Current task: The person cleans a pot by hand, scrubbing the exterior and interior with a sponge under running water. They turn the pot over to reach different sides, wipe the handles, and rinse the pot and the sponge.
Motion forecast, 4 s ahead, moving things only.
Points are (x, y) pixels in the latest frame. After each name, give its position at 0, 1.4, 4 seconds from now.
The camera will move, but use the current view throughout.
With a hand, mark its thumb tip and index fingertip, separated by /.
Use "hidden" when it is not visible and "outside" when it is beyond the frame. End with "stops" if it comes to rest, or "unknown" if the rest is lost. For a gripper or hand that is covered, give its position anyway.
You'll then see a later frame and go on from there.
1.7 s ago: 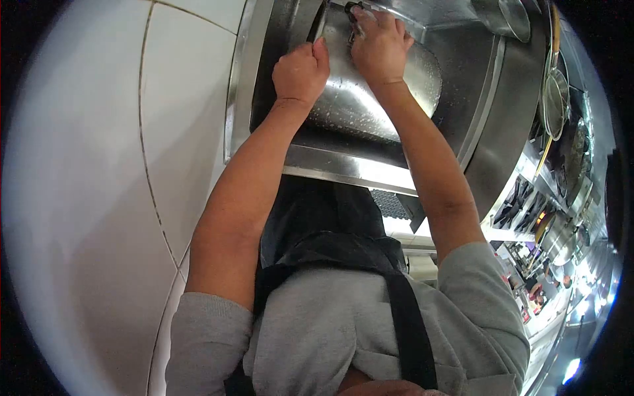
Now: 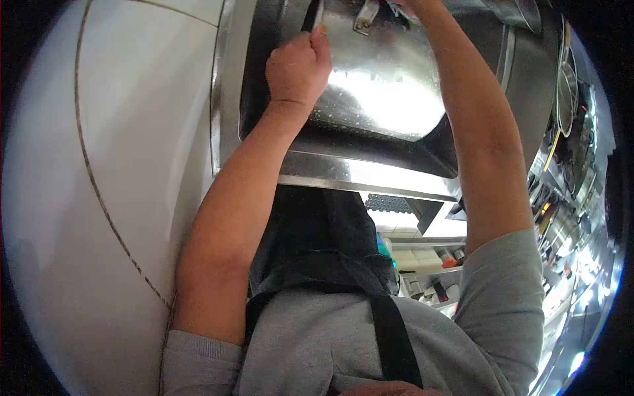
black abrasive pad: (398, 10) (390, 35) hidden
right hand: outside outside/(379, 2) (349, 5)/(359, 4)

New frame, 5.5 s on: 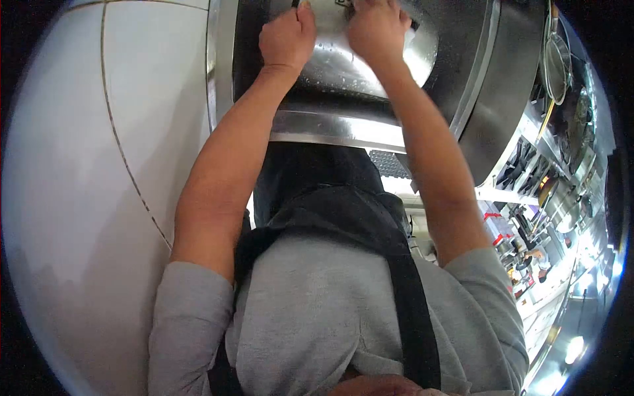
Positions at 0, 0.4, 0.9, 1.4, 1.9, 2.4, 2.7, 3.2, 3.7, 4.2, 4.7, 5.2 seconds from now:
large stainless steel pot: (363, 48) (366, 44) (365, 42) (357, 41) (371, 44) (367, 38) (389, 42) (408, 33) stops
black abrasive pad: (412, 25) (414, 15) (369, 16) (350, 21) (332, 27) (384, 14) (435, 43) (396, 46) (395, 29) (381, 32) (367, 42) (376, 40)
pale green mesh scrubbing cloth: (408, 38) (413, 27) hidden hidden hidden hidden (460, 69) (413, 72) (417, 32) (420, 72) (414, 74) (419, 78)
left hand: (308, 8)/(299, 21) (307, 8)/(301, 21) (309, 8)/(303, 22) (304, 4)/(301, 20) (308, 7)/(306, 22) (311, 7)/(304, 22) (362, 2)/outside (392, 17)/(388, 12) (388, 39)/(390, 8) (377, 44)/(379, 13) (379, 65)/(369, 1) (372, 62)/(345, 25)
right hand: (354, 9)/outside (363, 6)/outside (365, 25)/(360, 16) (363, 7)/outside outside (377, 3)/outside (438, 6)/(425, 3) (413, 15)/(404, 12) (398, 27)/(409, 20) (418, 27)/(410, 15) (381, 40)/(378, 31) (397, 44)/(386, 32)

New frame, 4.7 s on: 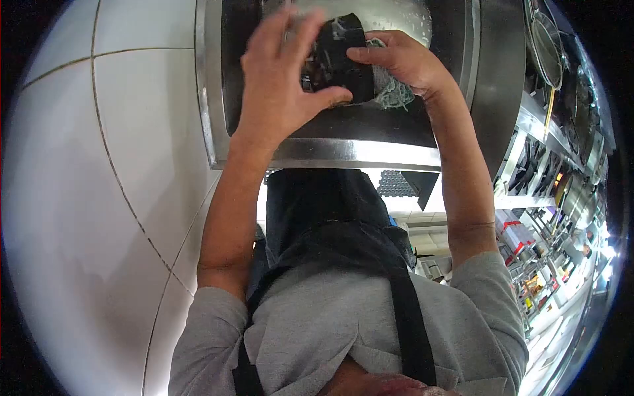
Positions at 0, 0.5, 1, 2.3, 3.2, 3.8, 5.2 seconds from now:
large stainless steel pot: (362, 35) (362, 35) (362, 35) (352, 23) (354, 37) (351, 46) (336, 37)
black abrasive pad: (339, 59) (343, 55) (318, 62) hidden hidden hidden hidden
pale green mesh scrubbing cloth: (390, 83) (394, 86) (406, 51) outside outside (338, 13) outside
left hand: (346, 80)/(318, 18) (341, 78)/(313, 46) (320, 66)/(314, 50) (290, 39)/(288, 48) (279, 31)/(290, 49) (283, 52)/(289, 69) (261, 22)/(271, 49)
right hand: (349, 54)/(350, 46) (363, 55)/(356, 45) (381, 15)/(401, 25) outside (302, 4)/outside (340, 10)/(351, 6) outside

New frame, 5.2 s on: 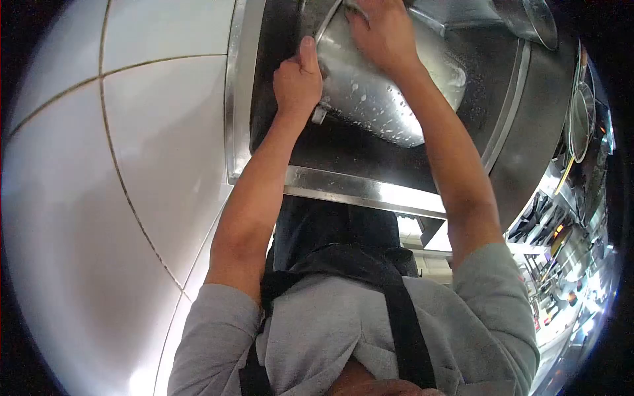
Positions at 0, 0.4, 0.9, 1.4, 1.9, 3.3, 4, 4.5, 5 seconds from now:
large stainless steel pot: (386, 79) (391, 63) (383, 74) (389, 66) (394, 59) (397, 54) (372, 74) (364, 78) (367, 79)
pale green mesh scrubbing cloth: (357, 10) (331, 75) (329, 58) (326, 40) (324, 22) outside (400, 52) (451, 45) (384, 16)
left hand: (307, 41)/(310, 69) (304, 34)/(310, 61) (333, 85)/(319, 93) unknown
right hand: (360, 7)/outside (339, 86)/(331, 76) outside unknown

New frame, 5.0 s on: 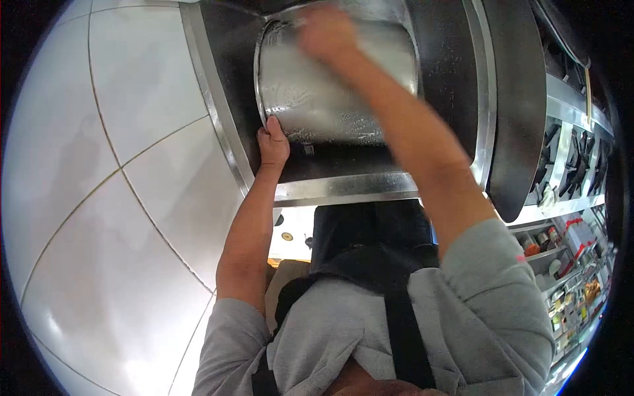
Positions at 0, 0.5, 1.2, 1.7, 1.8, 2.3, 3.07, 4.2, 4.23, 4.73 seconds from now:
large stainless steel pot: (337, 81) (339, 81) (342, 85) (329, 88) (327, 89) (317, 86) (310, 94) (318, 106) stops
pale green mesh scrubbing cloth: (305, 24) (270, 102) (377, 37) (340, 33) (298, 59) (296, 40) (266, 97) (278, 62) (277, 65) (315, 74)
left hand: (271, 116)/(273, 125) (274, 115)/(281, 127) (266, 54)/(260, 63) (257, 85)/(259, 99) (252, 80)/(254, 96) (250, 81)/(254, 96) (228, 93)/(257, 98) (250, 84)/(260, 95) stops
right hand: (316, 30)/(318, 24) (287, 87)/(280, 76) (380, 47)/(384, 30) (337, 31)/(341, 22) (309, 53)/(304, 38) (296, 41)/(292, 29) (287, 122)/(272, 118) (278, 59)/(272, 46) (281, 63)/(272, 50) (328, 71)/(312, 56)

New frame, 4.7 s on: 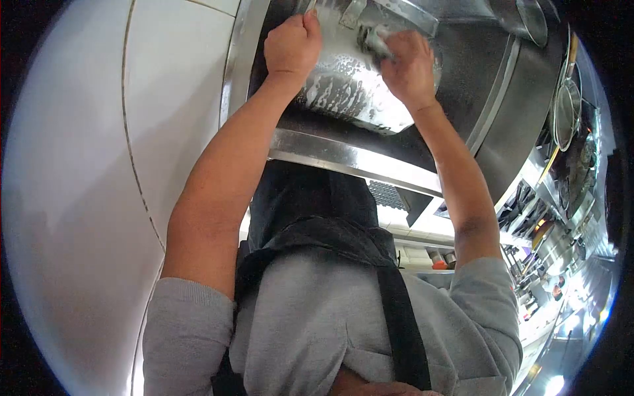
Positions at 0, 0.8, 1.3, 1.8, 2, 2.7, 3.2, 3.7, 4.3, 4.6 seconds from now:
pale green mesh scrubbing cloth: (374, 43) (348, 15) (342, 19) (354, 25) (405, 33) (418, 38) (425, 41) (388, 29) (359, 43) (353, 41)
right hand: (388, 47)/(383, 28) (359, 17)/outside (358, 26)/(354, 16) (363, 33)/(360, 14) (398, 25)/(405, 16) outside (411, 32)/(419, 28) (379, 46)/(384, 29) (364, 56)/(352, 36) (355, 54)/(343, 34)

